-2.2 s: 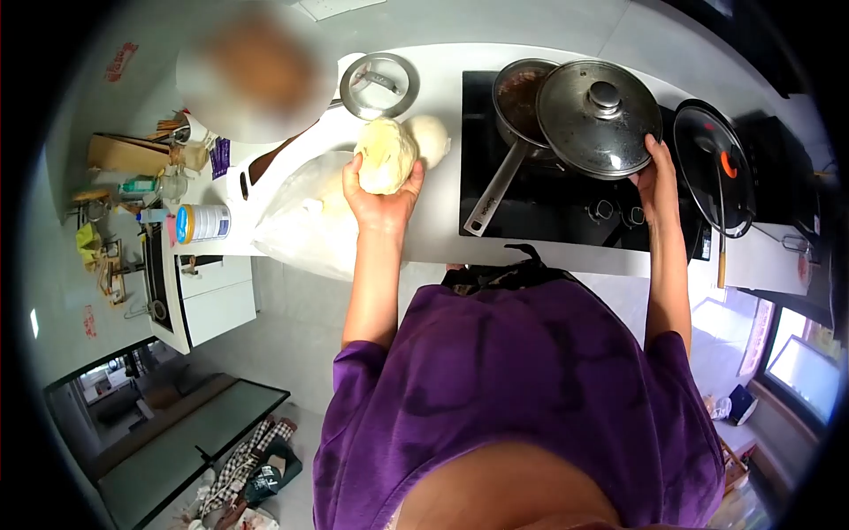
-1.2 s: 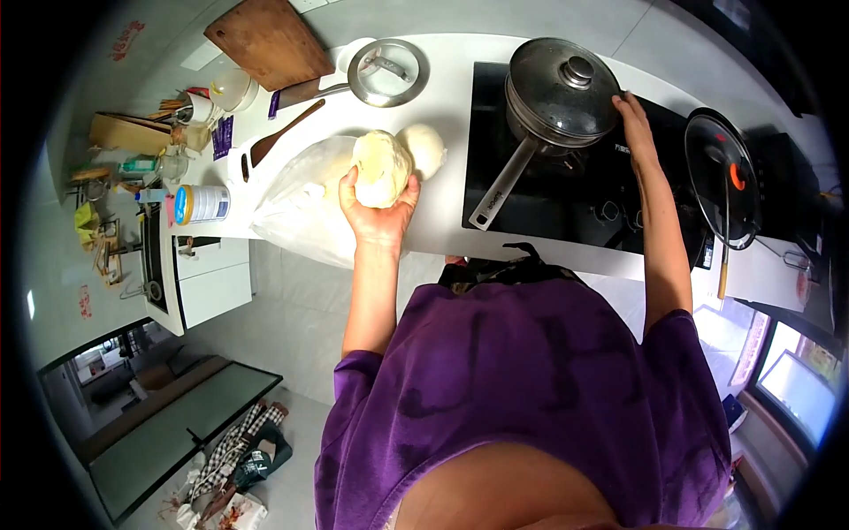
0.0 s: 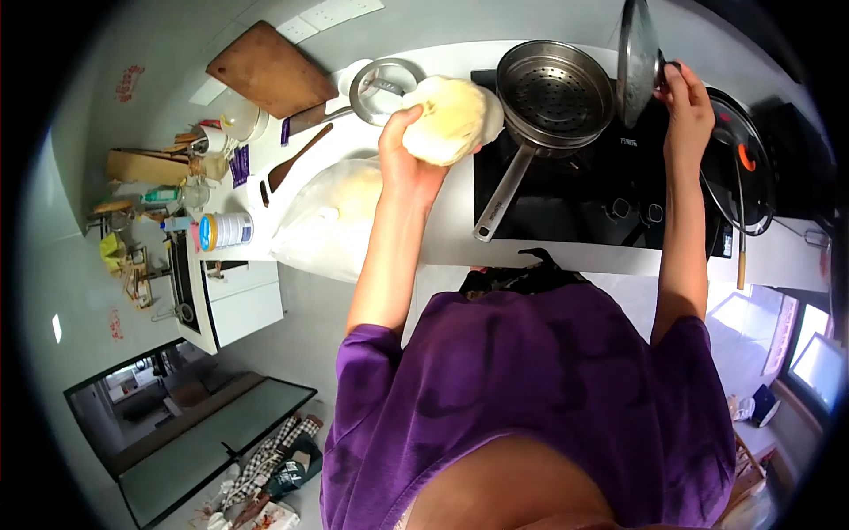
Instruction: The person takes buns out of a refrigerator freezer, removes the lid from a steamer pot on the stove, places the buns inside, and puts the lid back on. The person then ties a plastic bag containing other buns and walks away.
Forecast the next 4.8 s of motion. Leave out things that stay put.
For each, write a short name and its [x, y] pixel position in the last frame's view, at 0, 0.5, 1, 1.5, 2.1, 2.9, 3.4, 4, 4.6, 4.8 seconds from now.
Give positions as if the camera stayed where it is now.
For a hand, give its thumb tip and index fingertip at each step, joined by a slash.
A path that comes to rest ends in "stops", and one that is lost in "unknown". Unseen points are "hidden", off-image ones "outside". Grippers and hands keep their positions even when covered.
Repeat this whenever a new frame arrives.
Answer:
yellow swirled bun: [444, 119] [565, 72] [552, 56] [533, 68] [558, 79] stops
smooth white bun: [490, 115] [592, 104] [595, 92] [581, 111] [581, 111] [551, 110] [544, 108] stops
glass lid with round knob: [639, 64] [681, 136] [676, 135] [666, 136] [668, 141] [652, 127] [552, 91] [547, 90] [544, 86] [539, 85]
left hand: [416, 105]/[442, 87] [577, 46]/[578, 50] [571, 34]/[566, 39] [551, 52]/[526, 42] [586, 89]/[535, 77] [526, 99]/[534, 86] [420, 166]/[420, 163] [400, 213]/[400, 213] [402, 153]/[405, 153] [381, 115]/[384, 116]
right hand: [667, 70]/[670, 63] [708, 150]/[712, 140] [704, 147]/[708, 137] [693, 148]/[700, 136] [696, 153]/[703, 141] [676, 131]/[685, 119] [558, 75]/[568, 57] [552, 72]/[562, 53] [582, 64]/[586, 47] [548, 77]/[555, 51]

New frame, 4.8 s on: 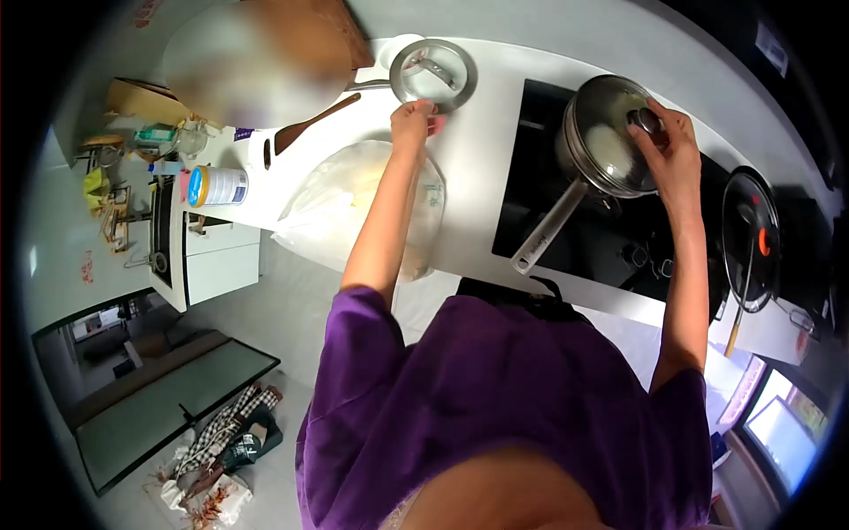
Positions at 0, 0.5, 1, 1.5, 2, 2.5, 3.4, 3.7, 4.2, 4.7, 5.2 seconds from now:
glass lid with round knob: [622, 132] [666, 123] [710, 218] [713, 240] [712, 243] [693, 155] [434, 51] [436, 45] [405, 58] stops
steel-rimmed lid with strap handle: [431, 74] [433, 73] [455, 57] [648, 135] [639, 141] [623, 128] stops
plastic bag of buns: [345, 208] [345, 208] [345, 208] [345, 208] [345, 208] [345, 208] [345, 208] [345, 208] [345, 208] [341, 233] [349, 245]
left hand: [429, 102]/[431, 104] [439, 67]/[439, 71] [466, 47]/[455, 53] [671, 113]/[654, 116] [662, 119]/[649, 125] [593, 98]/[586, 111] [406, 324]/[412, 331] [388, 320]/[394, 324] [327, 276]/[318, 267] [332, 256]/[305, 232] [310, 292]/[312, 284]
right hand: [635, 130]/[649, 104] [693, 121]/[706, 109] [744, 228]/[756, 222] [751, 260]/[762, 254] [751, 262]/[763, 256] [747, 175]/[762, 156] [405, 50]/[406, 35] [407, 41]/[410, 28] [371, 73]/[371, 67] [346, 235]/[336, 229] [326, 161]/[332, 166]

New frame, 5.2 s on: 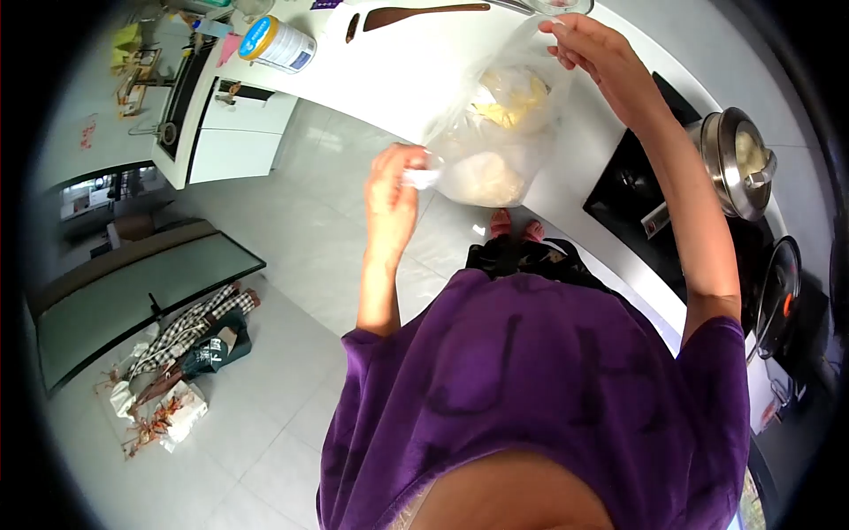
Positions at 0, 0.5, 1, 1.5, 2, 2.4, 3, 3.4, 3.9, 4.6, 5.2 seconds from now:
plastic bag of buns: [497, 132] [511, 132] [504, 139] [477, 133] [475, 139] [470, 141] [476, 138] [477, 139] [479, 137] [490, 124] [483, 132]
left hand: [418, 169]/[426, 161] [357, 52]/[370, 48] [416, 127]/[424, 116] [385, 155]/[390, 140] [475, 125]/[453, 71] [477, 122]/[473, 105] [473, 102]/[484, 106] [472, 121]/[476, 133] [484, 133]/[471, 139] [462, 110]/[451, 116] [431, 102]/[427, 104]
right hand: [557, 29]/[542, 39] [626, 52]/[598, 43] [606, 120]/[593, 95] [574, 125]/[562, 96] [488, 104]/[483, 95] [474, 134]/[476, 118] [496, 118]/[504, 124] [493, 115]/[498, 114] [489, 94]/[499, 99] [502, 110]/[517, 115] [530, 129]/[541, 133]

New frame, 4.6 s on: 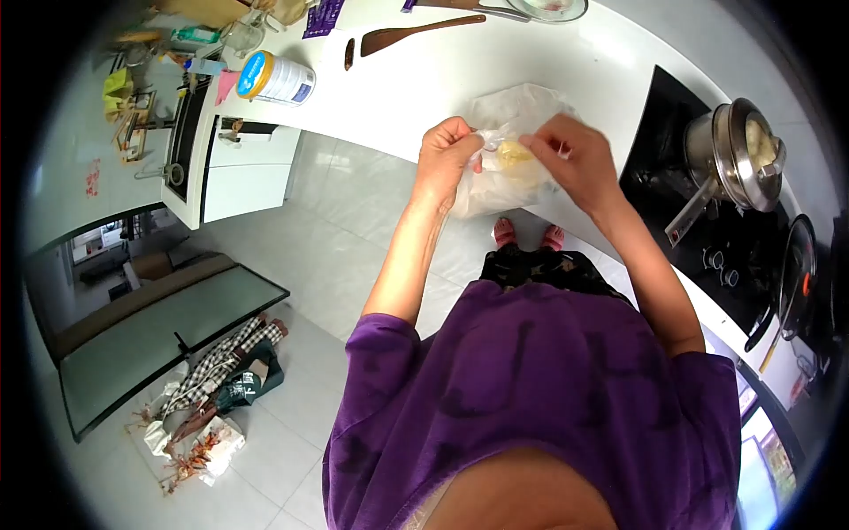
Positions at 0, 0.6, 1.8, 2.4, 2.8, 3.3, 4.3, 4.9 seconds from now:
plastic bag of buns: [511, 150] [503, 153] [633, 240] [646, 482] outside [677, 498] [731, 486] [770, 445]
left hand: [482, 140]/[472, 148] [448, 132]/[445, 134] [464, 142]/[466, 159] [592, 299]/[564, 308] [655, 435]/[638, 435] [668, 484]/[663, 480] [740, 459]/[742, 455] [767, 412]/[765, 411]
right hand: [525, 140]/[539, 141] [551, 152]/[562, 154] [504, 216]/[498, 192] [650, 420]/[652, 405] [622, 456]/[645, 438] [661, 463]/[656, 462] [728, 467]/[720, 467] [780, 447]/[774, 445]

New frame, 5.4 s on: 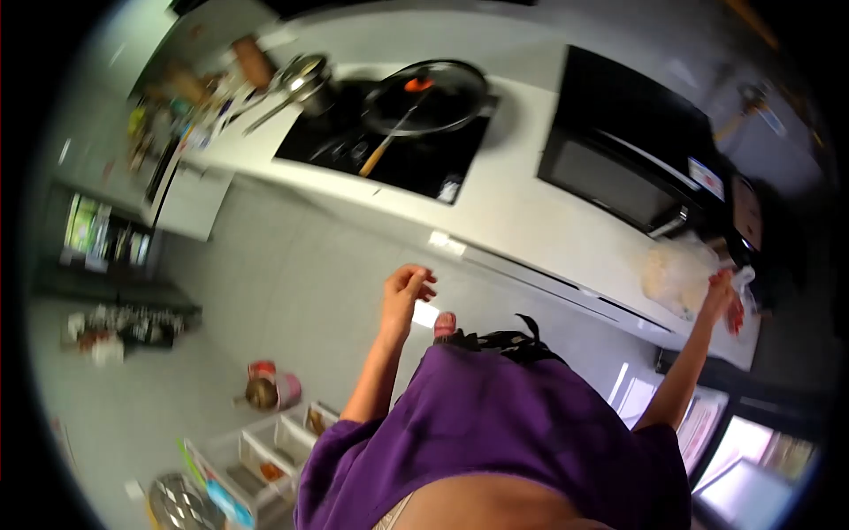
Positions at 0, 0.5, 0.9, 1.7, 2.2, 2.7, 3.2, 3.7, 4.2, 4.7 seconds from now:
plastic bag of buns: [679, 274] [652, 280] [410, 310] hidden hidden hidden hidden hidden hidden hidden
left hand: [423, 270]/[430, 274] [331, 302]/[340, 308] [230, 315]/[243, 325] [157, 308]/[157, 305] [143, 312]/[144, 310] [130, 280]/[131, 279] [123, 276]/[124, 275] [116, 255]/[116, 253] [108, 255]/[109, 254] [108, 256]/[109, 255]
right hand: [729, 271]/[714, 273] [651, 232]/[674, 226] [297, 237]/[302, 239] [119, 197]/[117, 191] [85, 227]/[79, 226] [87, 222]/[83, 221] [84, 218]/[81, 218] [81, 230]/[79, 230] [84, 226]/[83, 225] [104, 228]/[105, 227]

